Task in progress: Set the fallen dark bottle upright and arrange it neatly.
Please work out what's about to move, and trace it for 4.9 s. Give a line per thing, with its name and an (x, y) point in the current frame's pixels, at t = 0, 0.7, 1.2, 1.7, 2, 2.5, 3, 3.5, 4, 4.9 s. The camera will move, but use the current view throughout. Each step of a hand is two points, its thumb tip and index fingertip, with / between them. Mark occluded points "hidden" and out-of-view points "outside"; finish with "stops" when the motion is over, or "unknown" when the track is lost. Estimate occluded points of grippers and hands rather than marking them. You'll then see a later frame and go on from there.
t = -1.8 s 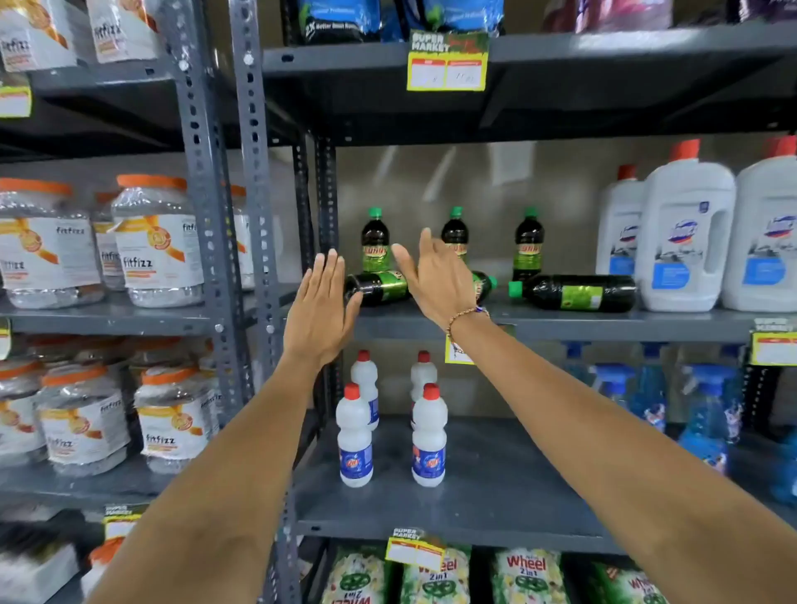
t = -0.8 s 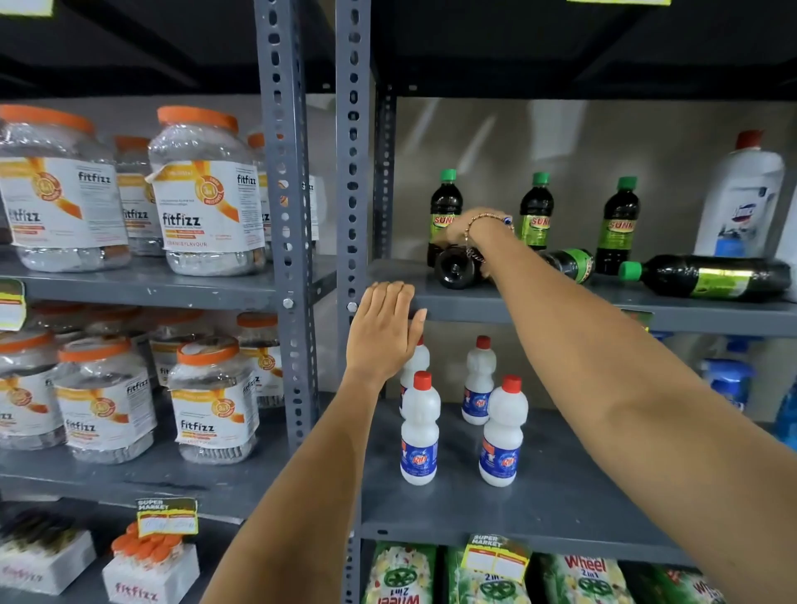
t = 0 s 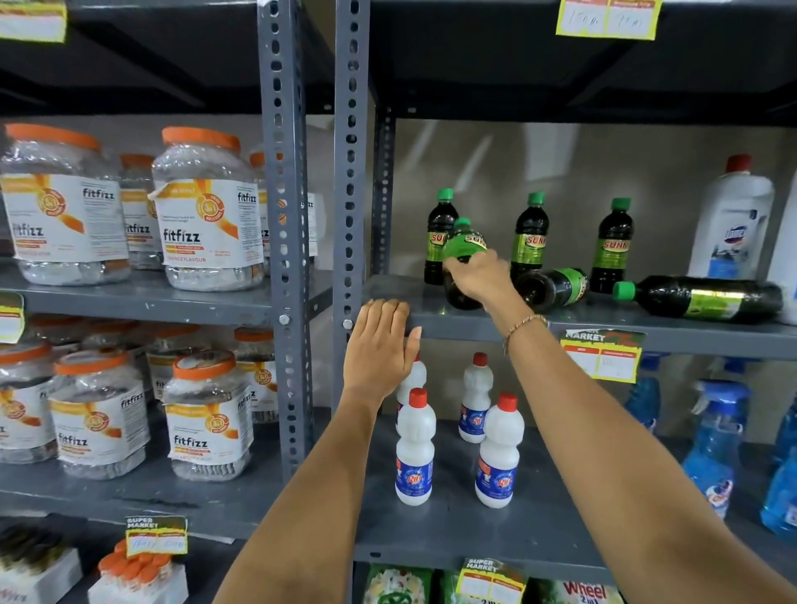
dark Sunny bottle with green cap: (463, 264) (443, 242) (449, 244) (448, 243) (448, 243) (448, 243) (448, 243) (449, 243) (456, 253) (455, 243)
dark Sunny bottle with green cap: (552, 288) (552, 288) (552, 288) (552, 288) (552, 288) (552, 288) (552, 288) (552, 288) (552, 288) (526, 293)
left hand: (413, 324)/(397, 310) (412, 326)/(400, 308) (413, 326)/(400, 308) (412, 326)/(400, 309) (411, 326)/(399, 309) (414, 323)/(401, 310) (413, 325)/(401, 310) (453, 268)/(417, 241) (457, 296)/(437, 275) (491, 275)/(484, 261)
right hand: (446, 258)/(473, 264) (438, 276)/(461, 259) (442, 283)/(458, 265) (431, 285)/(468, 257) (430, 287)/(469, 257) (436, 293)/(464, 265) (441, 294)/(455, 268) (458, 288)/(476, 266) (460, 305)/(460, 291) (507, 250)/(555, 258)

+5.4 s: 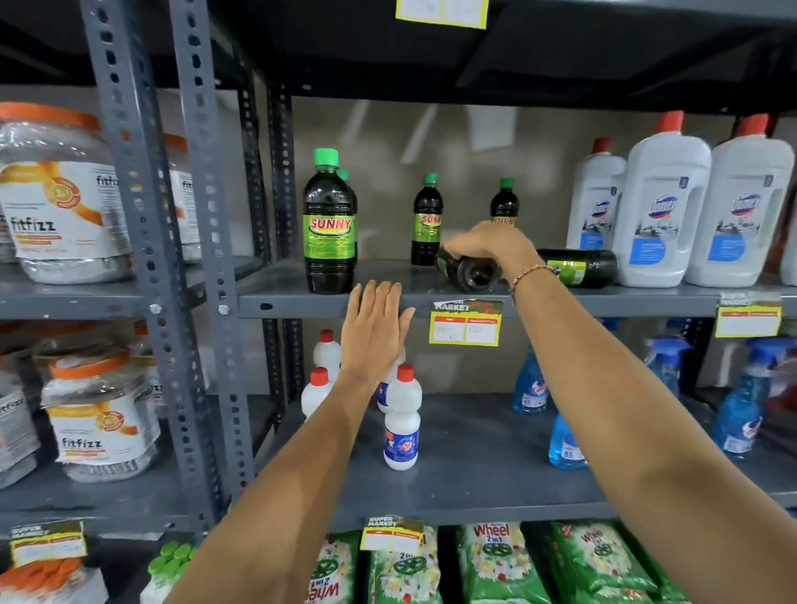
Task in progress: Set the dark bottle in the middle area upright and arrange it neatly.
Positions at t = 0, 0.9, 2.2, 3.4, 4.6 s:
dark Sunny bottle with green cap: (468, 268) (440, 226) stops
right hand: (450, 256)/(468, 255) (425, 239)/(455, 231) (415, 273)/(449, 251) (421, 271)/(451, 250) (414, 273)/(451, 251)

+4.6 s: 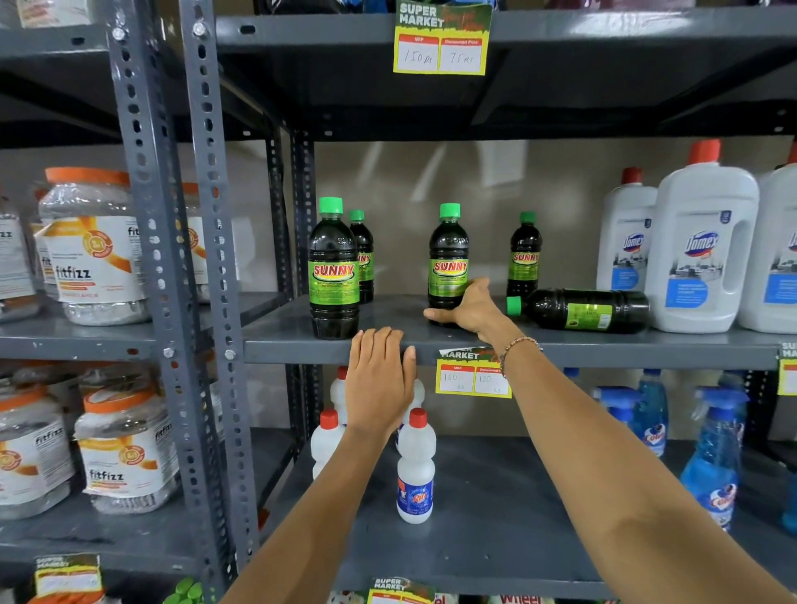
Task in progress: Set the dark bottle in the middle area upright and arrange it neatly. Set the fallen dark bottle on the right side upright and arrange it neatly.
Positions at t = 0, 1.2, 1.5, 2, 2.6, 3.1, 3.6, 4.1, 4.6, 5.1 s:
dark Sunny bottle with green cap: (583, 311) (583, 311) (583, 311) (583, 311) (587, 314) (573, 268) (570, 268) (566, 269) stops
left hand: (407, 348)/(397, 339) (449, 311)/(432, 300) (446, 294)/(434, 286) (559, 356)/(533, 330) (555, 356)/(523, 338) stops
right hand: (422, 315)/(464, 291) (462, 320)/(461, 304) (485, 311)/(493, 291) (597, 315)/(602, 280) (593, 331)/(582, 292) (556, 286)/(578, 267) (549, 304)/(577, 282) (550, 308)/(579, 281) (547, 316)/(566, 296) (541, 313)/(552, 300)

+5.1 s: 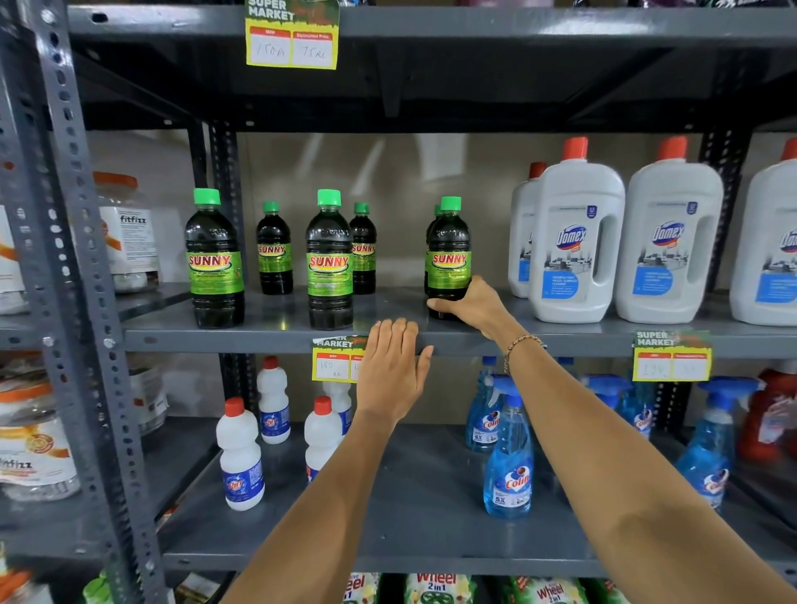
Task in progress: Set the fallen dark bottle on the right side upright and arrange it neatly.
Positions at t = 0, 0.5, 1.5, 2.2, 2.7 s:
left hand: (425, 347)/(408, 330) (426, 293)/(406, 270) (440, 307)/(425, 307) (330, 264)/(288, 239) (321, 312)/(310, 295)
right hand: (424, 303)/(444, 291) (456, 299)/(469, 287) (455, 307)/(456, 293) (390, 262)/(389, 261) (339, 316)/(352, 305)

